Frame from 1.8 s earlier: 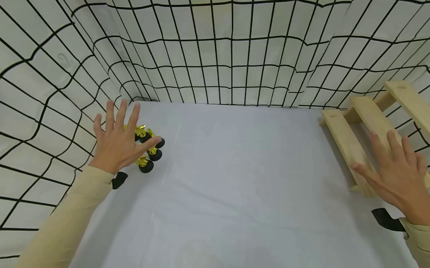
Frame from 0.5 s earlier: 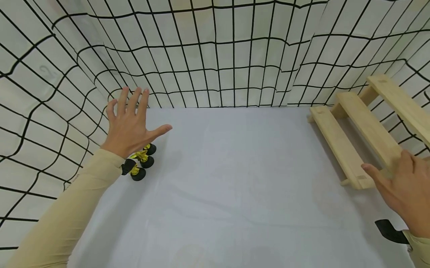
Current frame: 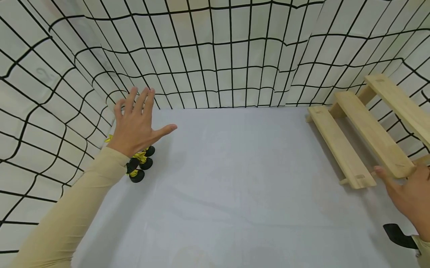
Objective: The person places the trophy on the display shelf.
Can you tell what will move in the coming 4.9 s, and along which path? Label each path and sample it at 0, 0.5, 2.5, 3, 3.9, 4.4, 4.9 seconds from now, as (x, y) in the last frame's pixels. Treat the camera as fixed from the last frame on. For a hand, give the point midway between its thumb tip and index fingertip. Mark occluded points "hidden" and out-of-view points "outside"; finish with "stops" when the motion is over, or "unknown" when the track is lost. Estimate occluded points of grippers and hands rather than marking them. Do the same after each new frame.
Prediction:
three-tier wooden display shelf: (370, 131) (370, 131) (369, 130) (364, 136) (350, 145) (346, 148) (343, 149)
left hand: (156, 109) (162, 107) (250, 102) (271, 107) (291, 118) (294, 129) (290, 135)
right hand: (386, 166) (391, 164) (388, 170) (387, 178) (383, 175) (374, 170) (369, 168)

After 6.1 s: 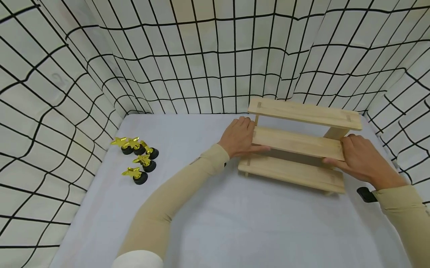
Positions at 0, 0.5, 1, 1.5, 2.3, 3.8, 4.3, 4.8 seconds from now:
three-tier wooden display shelf: (298, 144) (275, 138) (250, 136) (238, 136) (240, 140) (236, 146) stops
left hand: (249, 139) (230, 138) (207, 138) (196, 140) (196, 144) (178, 135) (148, 128) (128, 130)
right hand: (323, 157) (300, 149) (275, 144) (264, 143) (266, 146) (267, 151) stops

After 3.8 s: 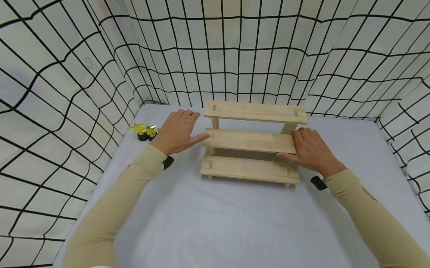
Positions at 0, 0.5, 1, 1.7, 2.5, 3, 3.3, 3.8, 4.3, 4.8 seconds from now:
left hand: (195, 127) (168, 118) (150, 117) (140, 141) (143, 157) (147, 161) stops

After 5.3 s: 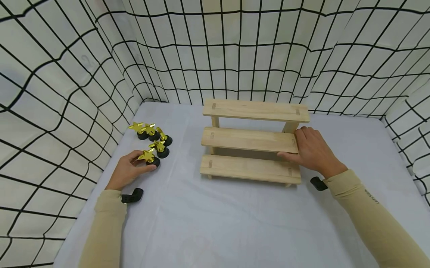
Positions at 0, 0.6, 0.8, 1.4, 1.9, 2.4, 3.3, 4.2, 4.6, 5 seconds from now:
gold star trophy with black base: (150, 159) (156, 157) (158, 155) (163, 152) (169, 149) (173, 144) (182, 139) (208, 148) (222, 152) (237, 156)
left hand: (145, 159) (151, 158) (152, 158) (157, 154) (162, 151) (166, 147) (175, 141) (201, 150) (214, 154) (229, 157)

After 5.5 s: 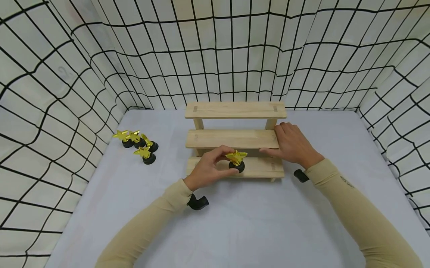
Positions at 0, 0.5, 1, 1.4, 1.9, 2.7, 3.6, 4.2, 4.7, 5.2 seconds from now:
gold star trophy with black base: (236, 162) (249, 164) (258, 165) (263, 165) stops
left hand: (229, 163) (242, 165) (251, 166) (256, 166) (259, 166) (258, 166) (233, 160) (204, 145) (166, 125) (138, 125)

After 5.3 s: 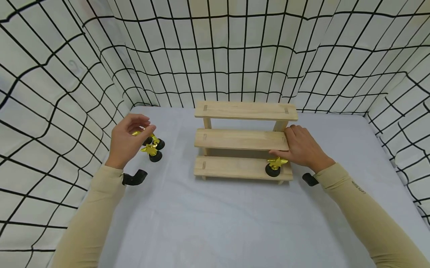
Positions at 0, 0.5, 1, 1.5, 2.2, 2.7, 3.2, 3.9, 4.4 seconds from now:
left hand: (145, 124) (137, 134) (139, 144) (142, 148) (146, 151) (148, 153) (147, 152) (149, 152) (153, 150)

